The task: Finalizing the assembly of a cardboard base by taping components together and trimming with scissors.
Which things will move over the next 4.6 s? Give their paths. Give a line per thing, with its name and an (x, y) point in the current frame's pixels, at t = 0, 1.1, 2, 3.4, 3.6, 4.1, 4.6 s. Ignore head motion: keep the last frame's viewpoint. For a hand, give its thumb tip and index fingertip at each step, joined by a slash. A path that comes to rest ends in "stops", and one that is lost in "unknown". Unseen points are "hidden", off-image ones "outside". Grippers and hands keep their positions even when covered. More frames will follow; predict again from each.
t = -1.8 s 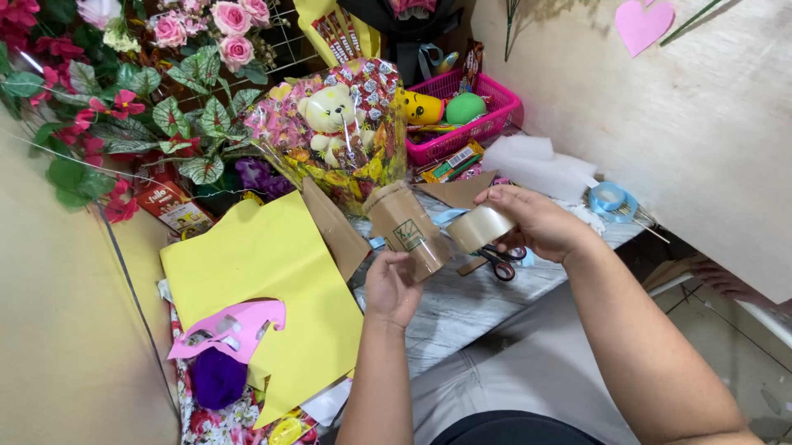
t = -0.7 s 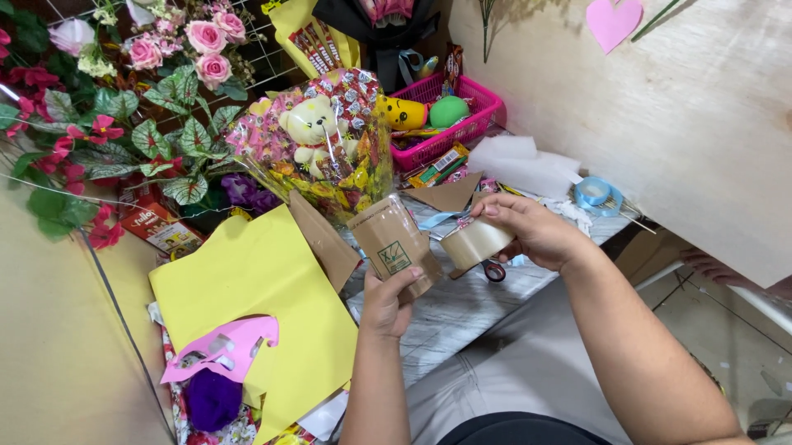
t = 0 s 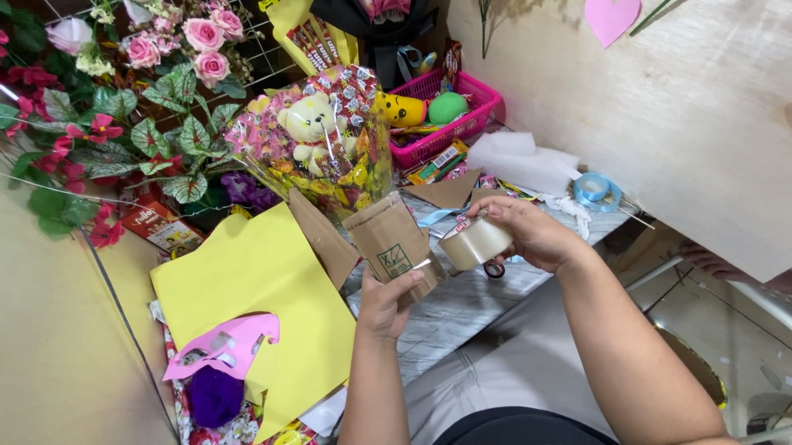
brown cardboard tube: (395, 248) (407, 246) (399, 247) (422, 245) stops
roll of clear packing tape: (476, 242) (475, 252) (468, 262) (446, 260) (447, 262) (462, 274) (462, 285)
left hand: (427, 275)/(394, 241) (425, 274)/(410, 242) (438, 279)/(401, 251) (399, 271)/(407, 256) (397, 272)/(406, 258) (392, 271)/(400, 257) (389, 275)/(390, 248)
right hand: (484, 207)/(469, 214) (493, 220)/(465, 222) (477, 241)/(469, 228) (455, 228)/(449, 262) (454, 230)/(456, 265) (461, 241)/(478, 272) (453, 253)/(464, 279)

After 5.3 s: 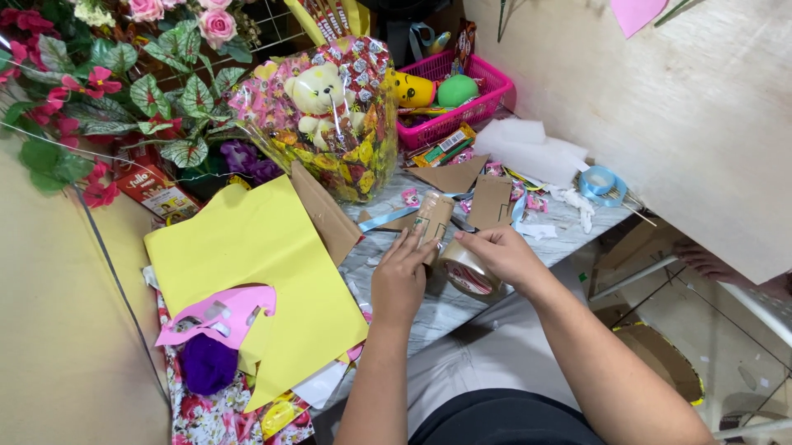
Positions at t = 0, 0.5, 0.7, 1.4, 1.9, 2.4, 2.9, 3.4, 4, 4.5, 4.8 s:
roll of clear packing tape: (471, 268) (465, 267) (460, 265) (459, 276) (458, 279) (464, 282) (466, 279) (458, 278) stops
left hand: (418, 256)/(438, 241) (412, 261)/(425, 230) (409, 259)/(420, 229) (392, 262)/(401, 229) (390, 259)/(399, 229) (410, 268)/(434, 238) (406, 265)/(420, 234) (402, 260)/(411, 231) (417, 260)/(436, 239) (398, 265)/(419, 233) (394, 265)/(414, 231)
right hand: (462, 239)/(466, 262) (457, 237)/(459, 258) (455, 233)/(455, 256) (450, 241)/(456, 263) (445, 245)/(452, 263) (447, 247)/(455, 266) (449, 246)/(451, 264) (441, 244)/(442, 264) (448, 243)/(447, 259) (443, 246)/(444, 263) (439, 247)/(442, 263)

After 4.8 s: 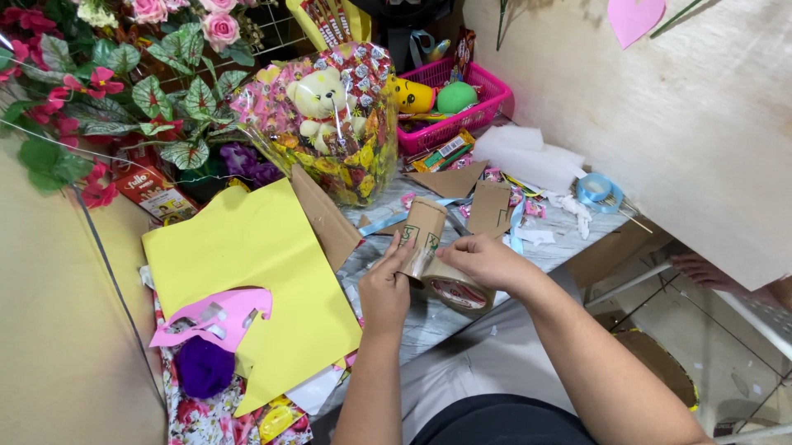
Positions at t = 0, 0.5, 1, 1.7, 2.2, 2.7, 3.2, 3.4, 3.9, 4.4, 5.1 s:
brown cardboard tube: (421, 237) (422, 236) (411, 233) (417, 237) (425, 234) (416, 216) (417, 202) (417, 204) (416, 199) (419, 192) (428, 194)
roll of clear packing tape: (458, 286) (463, 289) (451, 285) (455, 279) (460, 277) (444, 272) (440, 263) (442, 263) (438, 256) (430, 250) (426, 254)
black-and-red-handled scissors: (459, 225) (459, 225) (459, 225) (459, 225) (459, 225) (459, 225) (476, 238) (480, 240) (484, 245) (501, 225) (468, 225)
narrow cardboard strip: hidden hidden hidden hidden hidden hidden (461, 255) (461, 255) (504, 286) (524, 272) (524, 272)
left hand: (393, 268)/(413, 235) (393, 269)/(415, 236) (398, 256)/(398, 232) (390, 270)/(381, 220) (421, 246)/(421, 272) (407, 240)/(409, 241) (404, 235)/(408, 255) (403, 232)/(408, 241) (399, 224)/(402, 238) (400, 214)/(403, 231) (403, 217)/(404, 233)
right hand: (439, 251)/(441, 267) (444, 255)/(451, 271) (428, 254)/(441, 269) (431, 252)/(431, 251) (446, 247)/(440, 248) (436, 247)/(431, 238) (478, 250)/(482, 234) (479, 259)/(485, 234) (496, 265)/(500, 257) (521, 245)/(506, 220) (484, 241)/(471, 214)

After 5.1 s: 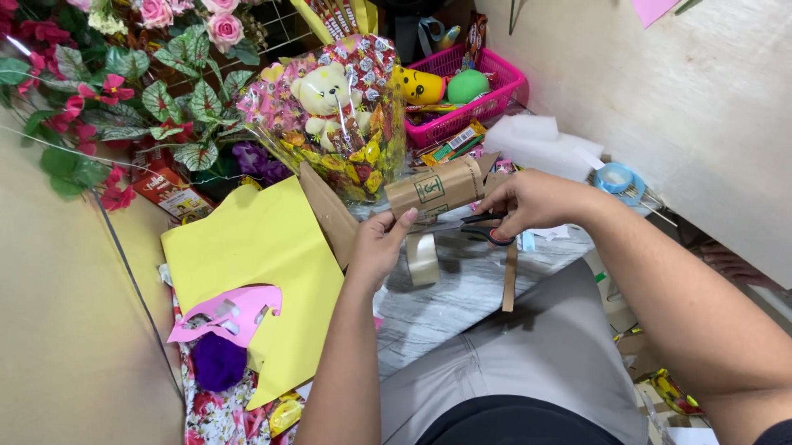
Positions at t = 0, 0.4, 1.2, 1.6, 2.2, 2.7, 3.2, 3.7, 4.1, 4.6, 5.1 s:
brown cardboard tube: (434, 190) (436, 191) (436, 189) (407, 170) (391, 176) (389, 176) (390, 172) (460, 178) (493, 186) (496, 208) (493, 236)
roll of clear packing tape: (422, 258) (422, 257) (423, 238) stops
black-and-red-handled scissors: (468, 226) (467, 225) (468, 222) (466, 219) (469, 231) (486, 225) (487, 232) hidden hidden hidden hidden
left hand: (409, 215)/(411, 231) (411, 215)/(413, 233) (411, 209)/(393, 240) (392, 202)/(396, 210) (394, 205)/(396, 212) (385, 204)/(395, 214) (381, 198)/(390, 203) (436, 196)/(456, 213) (441, 216)/(462, 223) (444, 233)/(463, 226) (451, 249)/(441, 220)
right hand: (492, 239)/(480, 211) (492, 235)/(479, 214) (488, 233)/(477, 216) (491, 233)/(475, 210) (498, 243)/(479, 217) (499, 246)/(502, 225) (475, 238)/(473, 216) (450, 213)/(510, 149) (455, 231)/(471, 196) (445, 240)/(468, 215) (455, 247)/(492, 206)

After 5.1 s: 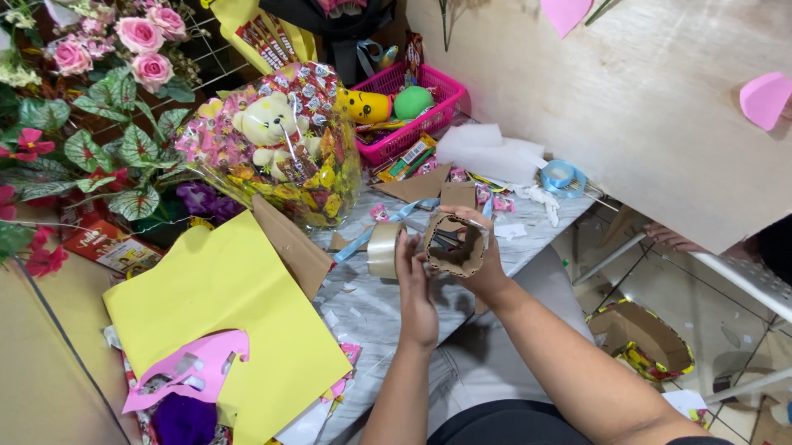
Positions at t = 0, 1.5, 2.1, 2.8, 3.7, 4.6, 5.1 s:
brown cardboard tube: (454, 244) (440, 265) (448, 257) (433, 251) (431, 257) (442, 238) (440, 243)
left hand: (415, 262)/(403, 234) (475, 296)/(404, 257) (444, 284)/(434, 273) (470, 287)/(447, 265) (453, 276)/(404, 265) (440, 265)/(422, 230) (431, 265)/(424, 235)
right hand: (420, 260)/(449, 215) (440, 265)/(443, 233) (428, 269)/(444, 230) (424, 269)/(439, 223) (421, 276)/(432, 226) (436, 253)/(434, 250) (434, 254)/(432, 251)

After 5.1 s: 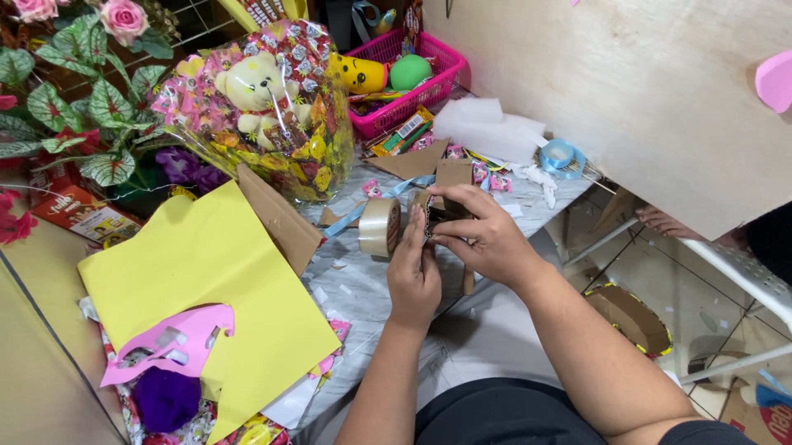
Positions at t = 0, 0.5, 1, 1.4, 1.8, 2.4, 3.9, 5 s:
brown cardboard tube: (436, 218) (433, 218) (436, 219) (433, 219) (436, 219) (441, 220) (452, 203) (439, 220)
left hand: (425, 241)/(419, 209) (425, 240)/(419, 212) (426, 242)/(418, 217) (426, 242)/(415, 216) (426, 242)/(422, 216) (432, 241)/(419, 216) (437, 235)/(424, 220) (443, 248)/(405, 200)
right hand: (430, 229)/(428, 226) (429, 231)/(426, 229) (432, 233)/(429, 229) (428, 231)/(426, 229) (429, 235)/(427, 232) (435, 238)/(432, 235) (452, 227)/(462, 228) (423, 263)/(455, 183)

